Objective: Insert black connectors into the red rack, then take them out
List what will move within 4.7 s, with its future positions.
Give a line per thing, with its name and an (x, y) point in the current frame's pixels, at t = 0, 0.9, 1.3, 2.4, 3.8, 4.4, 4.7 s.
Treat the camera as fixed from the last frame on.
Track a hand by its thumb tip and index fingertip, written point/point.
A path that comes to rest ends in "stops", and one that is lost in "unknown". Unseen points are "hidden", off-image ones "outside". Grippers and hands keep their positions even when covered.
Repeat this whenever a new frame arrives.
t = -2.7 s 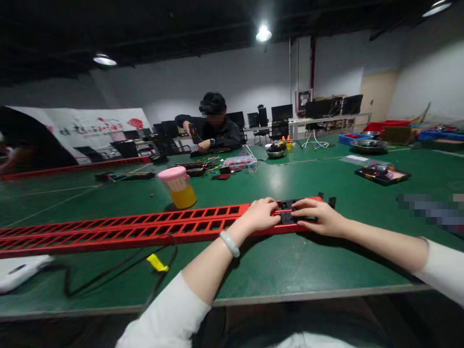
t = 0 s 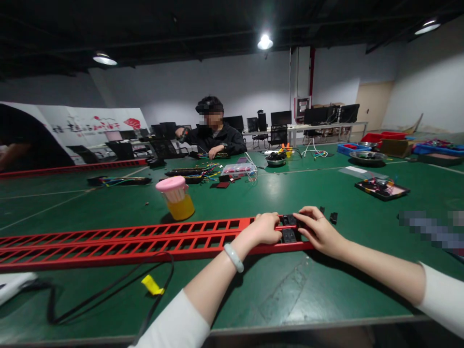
right hand: (302, 230)/(292, 215) (304, 232)/(295, 216) (304, 238)/(294, 219) (301, 241)/(293, 223) (302, 241)/(294, 225) (302, 236)/(294, 226) (302, 234)/(295, 233)

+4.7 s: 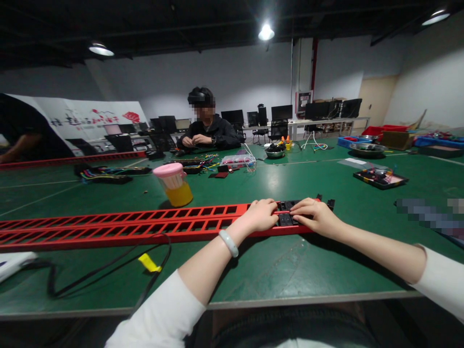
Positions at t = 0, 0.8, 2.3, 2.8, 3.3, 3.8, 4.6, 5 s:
black connector: (319, 197) (319, 197) (322, 191) (310, 198) (311, 199) (310, 201) (305, 208) (308, 210)
right hand: (296, 219)/(289, 218) (297, 222)/(290, 223) (324, 196)/(322, 194) (320, 200)/(313, 199) (313, 204)/(305, 198) (312, 206)/(305, 200) (308, 215)/(300, 206) (306, 224)/(305, 209)

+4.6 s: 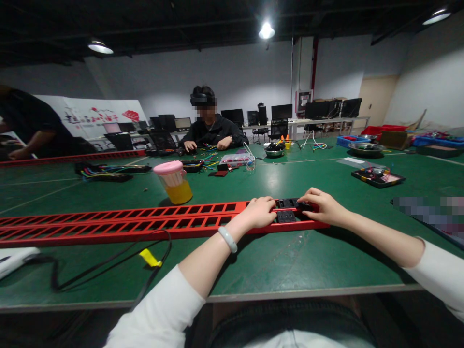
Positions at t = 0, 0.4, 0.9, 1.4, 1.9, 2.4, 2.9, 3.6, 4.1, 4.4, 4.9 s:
black connector: (303, 206) (305, 208) (304, 211) (301, 211) (300, 213) stops
right hand: (306, 213)/(298, 204) (304, 221)/(303, 207) (302, 224)/(301, 211) (302, 221)/(293, 203) (302, 222)/(294, 210) (303, 222)/(292, 216) (301, 223)/(296, 214) (306, 206)/(304, 207) (325, 206)/(327, 204) stops

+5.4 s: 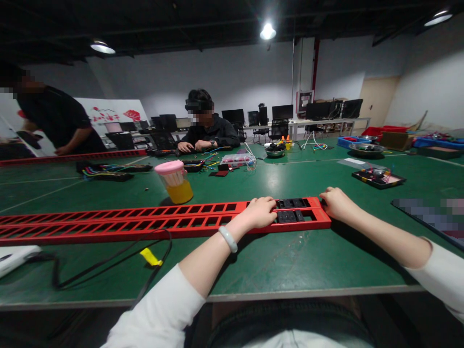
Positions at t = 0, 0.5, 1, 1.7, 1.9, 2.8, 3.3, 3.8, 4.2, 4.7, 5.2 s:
black connector: (322, 200) (315, 191) (309, 204) (306, 210) (305, 212) stops
right hand: (326, 205)/(324, 206) (314, 198)/(307, 183) (309, 214)/(303, 202) (307, 220)/(296, 207) (305, 222)/(296, 210) (303, 221)/(295, 210) (303, 222)/(297, 214) (306, 217)/(306, 221) (307, 201)/(307, 208) (280, 208)/(293, 202) (272, 204)/(287, 203)

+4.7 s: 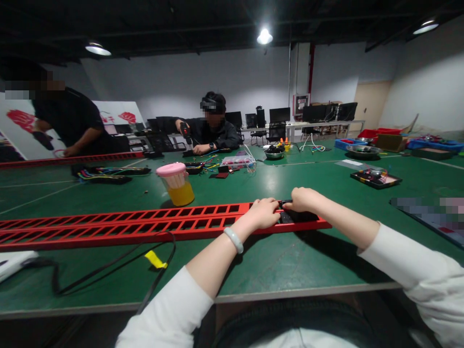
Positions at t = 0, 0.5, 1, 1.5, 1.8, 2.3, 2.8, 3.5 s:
bunch of black connectors: (289, 205) (286, 206) (284, 205) (285, 204) (286, 198) (288, 190) (315, 185) (316, 190)
right hand: (283, 208)/(294, 202) (274, 205)/(288, 203) (278, 208)/(287, 205) (276, 202)/(288, 201) (277, 200)/(288, 199) (282, 193)/(287, 197) (312, 188)/(324, 188) (311, 191)/(324, 190)

